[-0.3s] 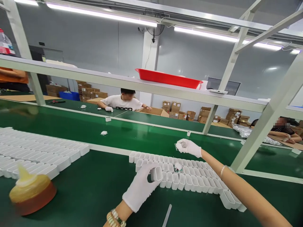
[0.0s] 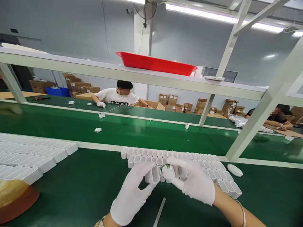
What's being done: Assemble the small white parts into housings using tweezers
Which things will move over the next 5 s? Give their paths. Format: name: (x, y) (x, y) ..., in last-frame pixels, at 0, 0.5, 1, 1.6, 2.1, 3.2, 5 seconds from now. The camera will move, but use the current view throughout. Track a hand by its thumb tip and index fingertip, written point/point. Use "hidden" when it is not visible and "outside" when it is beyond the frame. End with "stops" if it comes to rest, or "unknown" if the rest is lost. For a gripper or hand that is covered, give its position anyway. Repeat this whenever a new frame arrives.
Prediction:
white plastic housing: (153, 175) (156, 177) (155, 177) (155, 178) (155, 179) (166, 190) (182, 144)
small white insert with circuit board: (168, 172) (170, 170) (165, 169) (164, 172) (163, 174) (168, 186) (183, 143)
left hand: (149, 178)/(155, 165) (152, 179)/(158, 168) (152, 179)/(158, 167) (152, 179)/(159, 167) (154, 182)/(160, 170) (165, 197)/(165, 181) (154, 177)/(155, 168)
right hand: (169, 171)/(164, 166) (167, 185)/(163, 169) (166, 187)/(165, 167) (165, 185)/(163, 173) (163, 186)/(165, 185) (161, 198)/(154, 168) unknown

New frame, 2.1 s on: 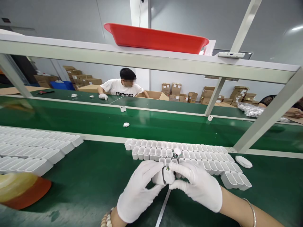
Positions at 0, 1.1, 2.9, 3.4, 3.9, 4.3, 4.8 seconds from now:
white plastic housing: (160, 177) (172, 190) (189, 138) stops
white plastic housing: hidden hidden (150, 170) (152, 172) (163, 178) (166, 178) (170, 182)
small white insert with circuit board: (168, 176) (172, 186) (190, 136) stops
small white insert with circuit board: (126, 124) (126, 124) hidden (170, 155) (176, 176) (176, 178) (177, 181)
left hand: (159, 177)/(165, 166) (170, 193)/(170, 178) (159, 171)/(160, 161) (152, 171)/(156, 158) (154, 177)/(160, 163) (157, 178)/(164, 166) (160, 182)/(166, 168)
right hand: (168, 184)/(170, 181) (166, 196)/(158, 162) unknown

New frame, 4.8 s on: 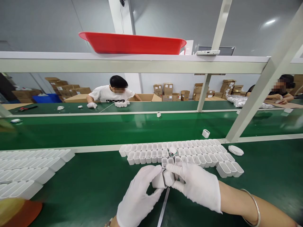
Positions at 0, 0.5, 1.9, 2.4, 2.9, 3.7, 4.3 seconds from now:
white plastic housing: (159, 179) (165, 182) (180, 133) (187, 138) stops
white plastic housing: (165, 162) (165, 162) (165, 162) (164, 166) (158, 171) (160, 174) (161, 176)
small white insert with circuit board: (173, 150) (173, 150) (173, 150) (173, 153) (173, 156) (170, 172) (170, 173)
small white insert with circuit board: (168, 178) (165, 180) (178, 131) (195, 131) (233, 131) stops
left hand: (156, 182)/(160, 167) (160, 184)/(157, 168) (160, 176)/(164, 165) (163, 172)/(163, 176) (157, 174)/(159, 164) (157, 177)/(160, 166) (159, 178)/(163, 168)
right hand: (173, 182)/(174, 185) (166, 186)/(159, 161) (172, 132)/(173, 132) unknown

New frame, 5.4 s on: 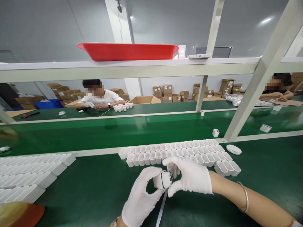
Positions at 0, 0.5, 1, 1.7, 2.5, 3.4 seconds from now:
white plastic housing: (160, 180) (164, 186) (167, 188) (143, 162) (170, 136) (183, 137)
small white insert with circuit board: (166, 179) (167, 183) (168, 186) (143, 161) (170, 135) (183, 135)
thin white tweezers: (161, 209) (161, 209) (161, 209) outside hidden (164, 189)
left hand: (161, 184)/(160, 172) (166, 190)/(165, 177) (169, 192)/(167, 178) (145, 167)/(138, 155) (171, 135)/(170, 132) (156, 198)/(158, 185)
right hand: (168, 201)/(162, 166) (167, 207)/(156, 162) (161, 193)/(154, 166) (167, 216)/(157, 211) (162, 215)/(161, 208) (170, 191)/(166, 193)

